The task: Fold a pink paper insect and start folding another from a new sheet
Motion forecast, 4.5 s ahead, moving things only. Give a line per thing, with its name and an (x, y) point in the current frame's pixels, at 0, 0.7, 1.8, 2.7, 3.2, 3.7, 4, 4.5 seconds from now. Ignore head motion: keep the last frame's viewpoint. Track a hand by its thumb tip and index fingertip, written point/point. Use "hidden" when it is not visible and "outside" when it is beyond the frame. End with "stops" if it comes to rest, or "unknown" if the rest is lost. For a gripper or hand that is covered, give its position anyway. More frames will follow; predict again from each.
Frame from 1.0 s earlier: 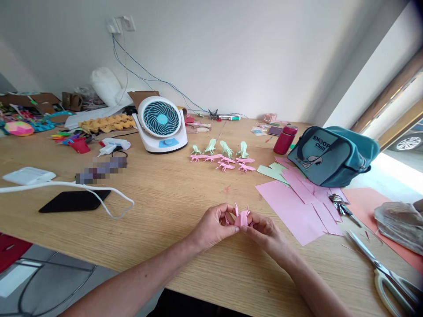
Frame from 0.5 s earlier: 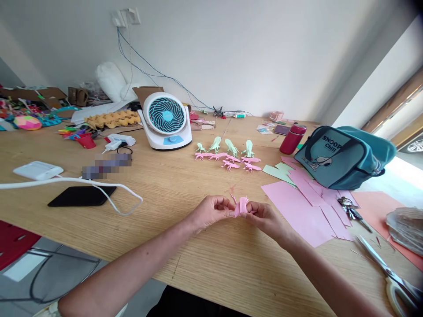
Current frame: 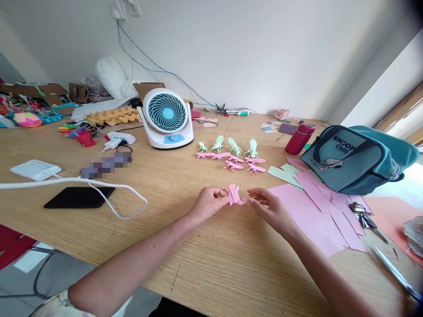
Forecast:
pink folded paper insect: (235, 195) (237, 197) (237, 196) (238, 196) (237, 197) (237, 195) (238, 194) (218, 179)
left hand: (231, 200)/(230, 205) (236, 201)/(236, 203) (240, 200)/(235, 205) (241, 202)/(236, 207) (238, 198)/(233, 209) (236, 200)/(233, 207) (238, 203)/(237, 206) (220, 182)/(214, 188)
right hand: (249, 199)/(247, 194) (240, 200)/(240, 206) (240, 198)/(237, 206) (238, 199)/(237, 208) (237, 203)/(236, 212) (239, 202)/(236, 210) (240, 199)/(237, 208) (254, 199)/(250, 199)

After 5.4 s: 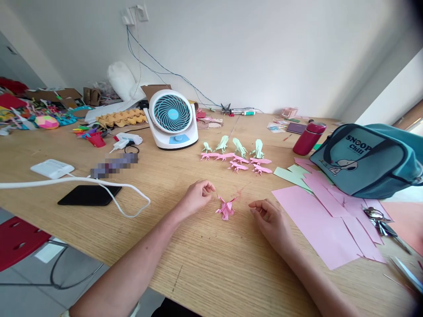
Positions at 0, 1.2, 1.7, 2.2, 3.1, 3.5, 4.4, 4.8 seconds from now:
pink folded paper insect: (226, 210) (228, 205) (238, 205) (240, 207) stops
left hand: (209, 198)/(214, 194) (224, 200)/(221, 204) (233, 206)/(236, 187) (238, 210)/(236, 212) (238, 206)/(241, 197) (239, 207)/(239, 199) (241, 208)/(241, 198) (246, 212)/(242, 209)
right hand: (253, 209)/(250, 208) (237, 216)/(238, 209) (240, 209)/(239, 216) (240, 211)/(241, 217) (242, 208)/(241, 213) (245, 208)/(242, 215) (244, 210)/(247, 196) (245, 209)/(246, 208)

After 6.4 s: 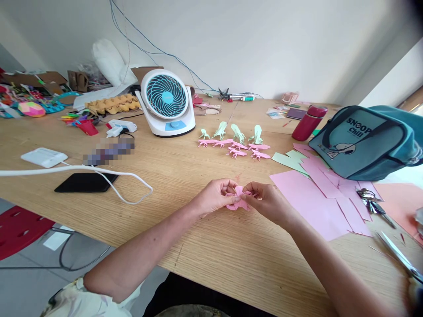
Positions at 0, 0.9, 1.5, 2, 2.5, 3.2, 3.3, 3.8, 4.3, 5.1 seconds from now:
pink folded paper insect: (239, 198) (234, 207) (233, 203) (234, 202) (235, 208) (235, 208) (235, 207) (231, 187) (226, 170) (226, 170)
large pink paper sheet: (311, 202) (311, 202) (311, 202) (311, 202) (311, 202) (311, 202) (311, 202) (311, 202) (311, 202) (312, 235)
left hand: (246, 199)/(241, 193) (234, 208)/(235, 201) (231, 220)/(238, 216) (229, 223)/(240, 213) (218, 207)/(221, 204) (227, 223)/(226, 219) (229, 223)/(227, 218) (231, 198)/(227, 196) (230, 198)/(230, 196) (238, 215)/(244, 211)
right hand: (241, 196)/(244, 201) (239, 205)/(238, 206) (240, 207)/(239, 215) (247, 218)/(236, 216) (270, 213)/(257, 209) (252, 221)/(246, 218) (248, 220)/(244, 217) (238, 194)/(237, 194) (286, 212)/(286, 197) (307, 308)/(312, 262)

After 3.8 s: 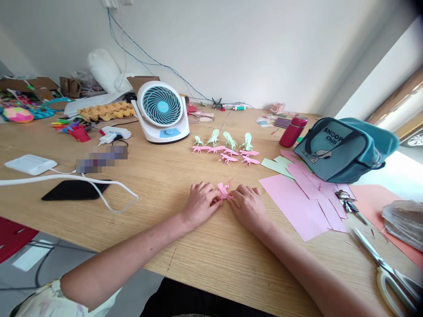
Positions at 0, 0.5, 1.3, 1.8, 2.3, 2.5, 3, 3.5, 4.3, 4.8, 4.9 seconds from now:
pink folded paper insect: (223, 191) (219, 175) stops
large pink paper sheet: (294, 204) (294, 204) (297, 235) (289, 236) (280, 237) (276, 237) (257, 230) (243, 229) (237, 235) (231, 246) (231, 248)
left hand: (223, 202)/(220, 200) (222, 201)/(222, 200) (230, 218)/(235, 213) (230, 218)/(235, 214) (229, 209)/(232, 203) (225, 201)/(228, 197) (227, 242)/(241, 234) (230, 237)/(239, 234) (219, 243)/(229, 237) (213, 258)/(222, 244) (212, 260)/(221, 246)
right hand: (231, 198)/(229, 198) (274, 214)/(274, 200) (295, 305)/(297, 259) unknown

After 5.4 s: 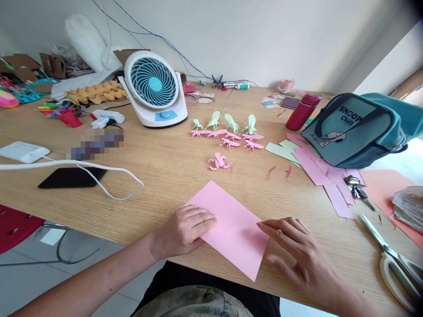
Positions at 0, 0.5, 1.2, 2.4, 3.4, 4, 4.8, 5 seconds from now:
large pink paper sheet: (229, 225) (225, 223) (218, 209) (226, 207) (224, 220) (233, 226) (239, 228) (238, 229)
left hand: (212, 239)/(220, 224) (208, 242)/(221, 229) (234, 223)/(224, 225) (260, 236)/(252, 223) (247, 208)/(235, 208) (250, 205)/(246, 210) (250, 200)/(248, 206) (250, 200)/(247, 207)
right hand: (268, 253)/(256, 228) (260, 247)/(248, 231) (259, 229)/(256, 238) (258, 218)/(257, 220) (269, 211)/(272, 219) (272, 205)/(271, 217) (265, 207)/(259, 213) (268, 207)/(261, 215)

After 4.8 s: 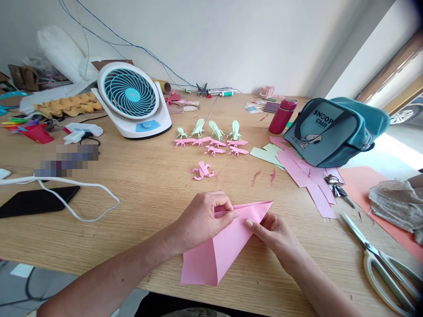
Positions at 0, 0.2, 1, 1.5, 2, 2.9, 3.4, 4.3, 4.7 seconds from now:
large pink paper sheet: (221, 245) (220, 246) (215, 249) (218, 247) (218, 248) (217, 249) (216, 250) (216, 248) (210, 244)
left hand: (232, 212)/(230, 219) (232, 212)/(229, 221) (228, 215)/(222, 221) (229, 217)/(223, 224) (232, 218)/(223, 225) (230, 218)/(222, 228) (229, 219)/(222, 229) (226, 216)/(222, 225) (224, 214)/(219, 219)
right hand: (247, 218)/(244, 224) (249, 219)/(245, 227) (258, 210)/(254, 214) (262, 207)/(260, 207) (264, 205)/(262, 208) (267, 206)/(264, 207) (268, 206)/(266, 208) (270, 205)/(268, 210) (267, 207)/(266, 214)

